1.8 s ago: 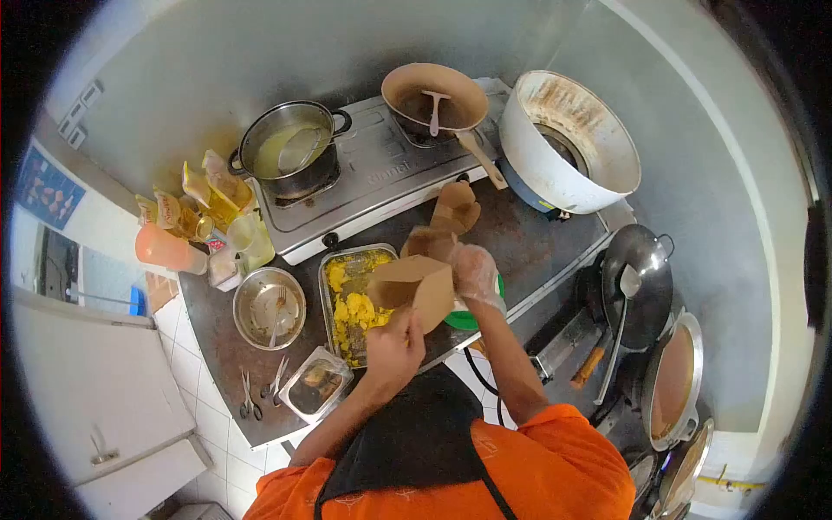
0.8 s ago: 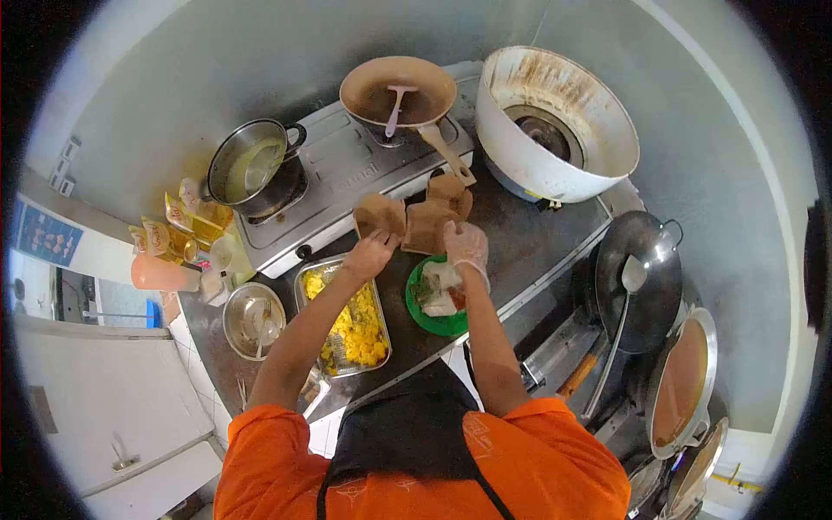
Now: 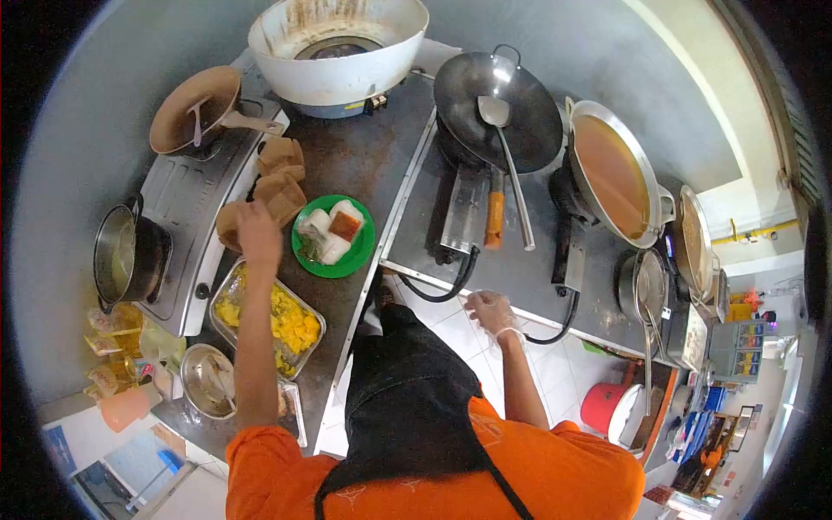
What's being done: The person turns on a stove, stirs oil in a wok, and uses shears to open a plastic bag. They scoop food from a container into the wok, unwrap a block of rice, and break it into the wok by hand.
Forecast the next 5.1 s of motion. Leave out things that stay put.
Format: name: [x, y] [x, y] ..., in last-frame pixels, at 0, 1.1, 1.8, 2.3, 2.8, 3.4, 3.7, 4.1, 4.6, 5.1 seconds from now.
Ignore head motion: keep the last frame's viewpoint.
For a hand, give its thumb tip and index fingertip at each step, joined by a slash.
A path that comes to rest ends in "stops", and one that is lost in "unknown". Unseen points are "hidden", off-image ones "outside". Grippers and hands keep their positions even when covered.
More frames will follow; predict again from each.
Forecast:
left hand: [273, 214]/[258, 199] [449, 261]/[445, 269] [449, 261]/[444, 268] [448, 260]/[443, 267] [449, 261]/[443, 269] [450, 260]/[445, 271] stops
right hand: [470, 297]/[470, 305] [509, 337]/[511, 341] [504, 351]/[508, 351] [512, 346]/[507, 350] [502, 343]/[498, 346] [508, 352]/[500, 352] [507, 350]/[501, 352] [503, 348]/[500, 351] [513, 345]/[507, 340] [514, 183]/[500, 199]

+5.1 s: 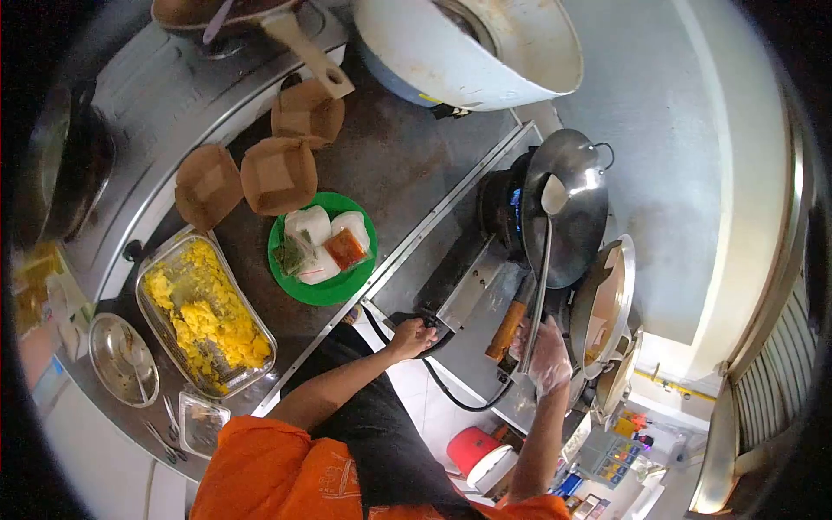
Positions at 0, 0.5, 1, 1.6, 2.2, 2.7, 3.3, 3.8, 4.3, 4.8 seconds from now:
long metal spatula: [545, 266] [569, 250] [623, 348] [600, 343] [604, 343] [625, 313] [603, 298] [599, 282] [610, 310] [609, 283]
black wok with wooden handle: [567, 208] [567, 212] [574, 225] [578, 230] stops
left hand: [435, 326]/[427, 337] [513, 324]/[501, 324] [519, 339]/[512, 337] [516, 349]/[509, 343] [514, 356]/[508, 355] [519, 361]/[512, 360] [522, 359]/[512, 360] [520, 352]/[508, 356] stops
right hand: [551, 317]/[528, 322] [579, 292]/[574, 298] [625, 384]/[618, 386] [600, 380]/[591, 380] [604, 383]/[596, 382] [629, 369]/[619, 368] [606, 348]/[606, 343] [605, 323]/[606, 320] [617, 341]/[619, 338] [616, 313]/[617, 309]

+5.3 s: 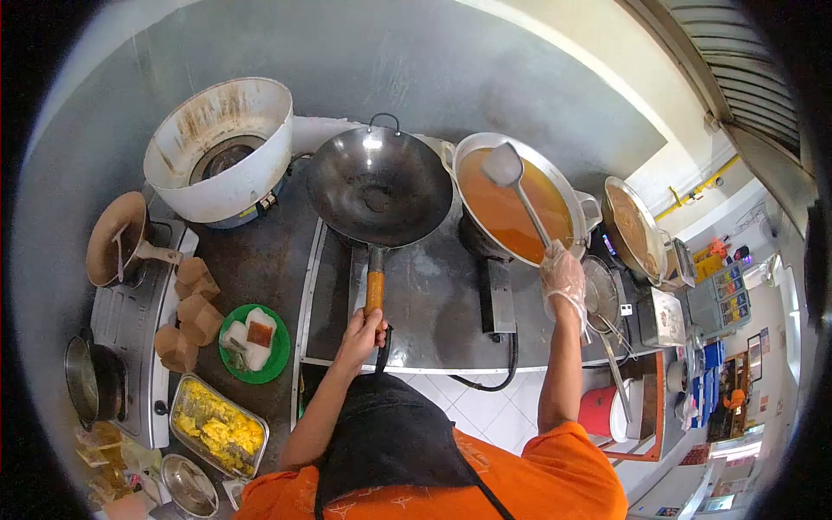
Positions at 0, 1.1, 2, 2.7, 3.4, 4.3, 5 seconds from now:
long metal spatula: [529, 208] [520, 221] [418, 204] [409, 224] [427, 242] stops
small rectangular steel container: [237, 491] [237, 491] [237, 491] [237, 491] [237, 491] [250, 509] [253, 516]
clear plastic wrap cover: hidden hidden hidden hidden [234, 509] outside outside
left hand: [378, 308]/[381, 318] [378, 309]/[381, 319] [378, 310]/[382, 316] [379, 312]/[382, 318] [371, 335]/[375, 331] outside outside
right hand: [552, 250]/[553, 254] [541, 254]/[542, 262] [442, 227]/[444, 219] [435, 254]/[433, 235] [374, 318]/[386, 327] [237, 485]/[240, 474] [245, 507]/[241, 502]

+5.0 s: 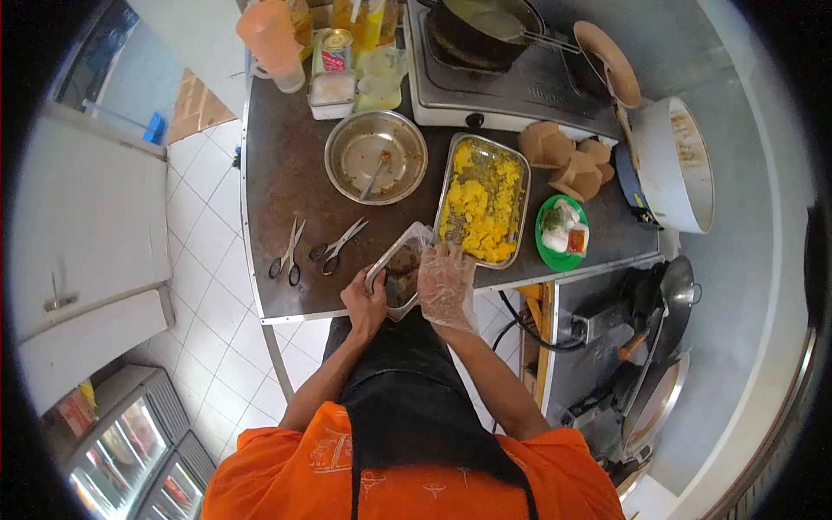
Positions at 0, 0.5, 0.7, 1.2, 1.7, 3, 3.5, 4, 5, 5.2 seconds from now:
small rectangular steel container: [402, 270] [410, 276] [406, 274] [420, 275] [413, 282] [410, 273] [400, 277] [405, 285] [394, 273] [392, 271]
clear plastic wrap cover: [403, 264] [408, 270] [408, 265] [422, 261] [417, 267] [397, 273] [390, 276] [392, 278] [386, 264] [383, 262]
black-handled spoon: hidden hidden hidden [453, 269] [453, 269] [453, 269] [410, 279] [420, 307] [404, 282] [395, 272]
left hand: [382, 274]/[376, 269] [384, 272]/[378, 267] [381, 275]/[374, 269] [389, 275]/[382, 266] [392, 279]/[385, 272] [414, 281]/[353, 255] [390, 275]/[366, 255] [388, 274]/[365, 242] [376, 269]/[356, 230] [376, 267]/[357, 227]
right hand: [429, 266]/[435, 259] [449, 263]/[463, 266] [431, 272]/[438, 272] [411, 285]/[419, 291] [428, 257]/[442, 271] [372, 327]/[365, 307] [414, 287]/[419, 286] [431, 329]/[432, 328] [401, 310]/[404, 304] [394, 293]/[399, 290]

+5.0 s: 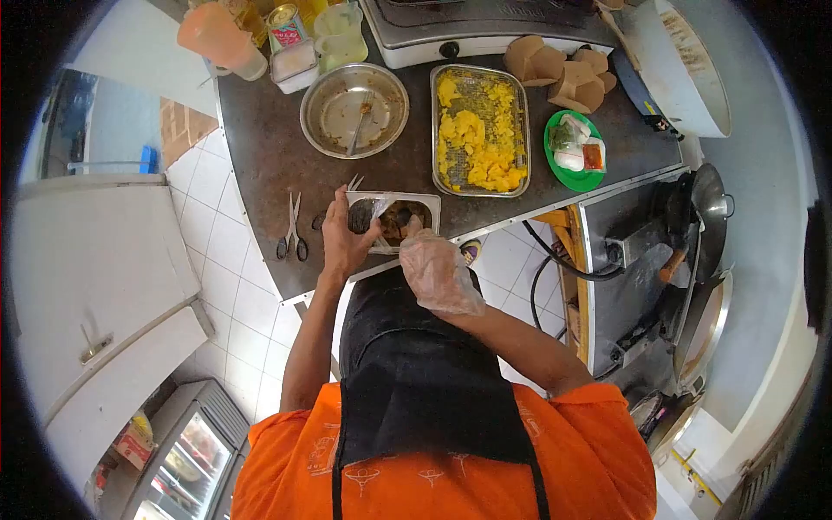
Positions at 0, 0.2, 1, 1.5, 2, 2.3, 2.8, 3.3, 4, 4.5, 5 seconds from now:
black-handled spoon: [408, 229] [398, 222] [408, 221] [402, 222] [416, 220] [416, 218] [414, 223] [428, 210] [432, 212] [418, 215] [433, 213]
right hand: [407, 259]/[410, 252] [397, 242]/[403, 238] [402, 240]/[410, 210] [393, 244]/[398, 240] [417, 233]/[422, 232] [403, 235]/[406, 226] [415, 242]/[418, 235] [442, 243]/[430, 212] [444, 244]/[429, 214] [427, 226]/[428, 222] [439, 213]/[433, 217]

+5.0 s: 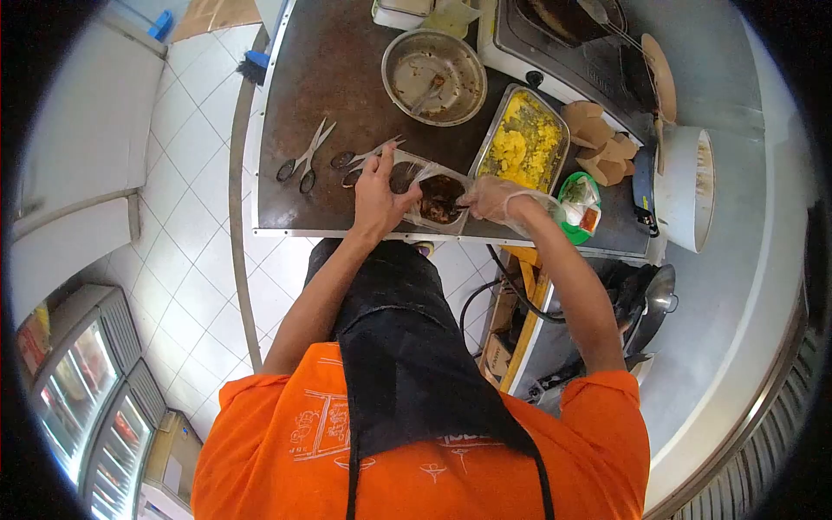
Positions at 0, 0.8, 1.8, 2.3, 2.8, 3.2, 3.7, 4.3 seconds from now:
right hand: [476, 210]/[464, 210] [473, 221]/[471, 215] [472, 219]/[468, 218] [489, 215]/[473, 203] [475, 224]/[473, 231] [471, 212]/[473, 212] [454, 196]/[458, 194] [465, 209]/[461, 203]

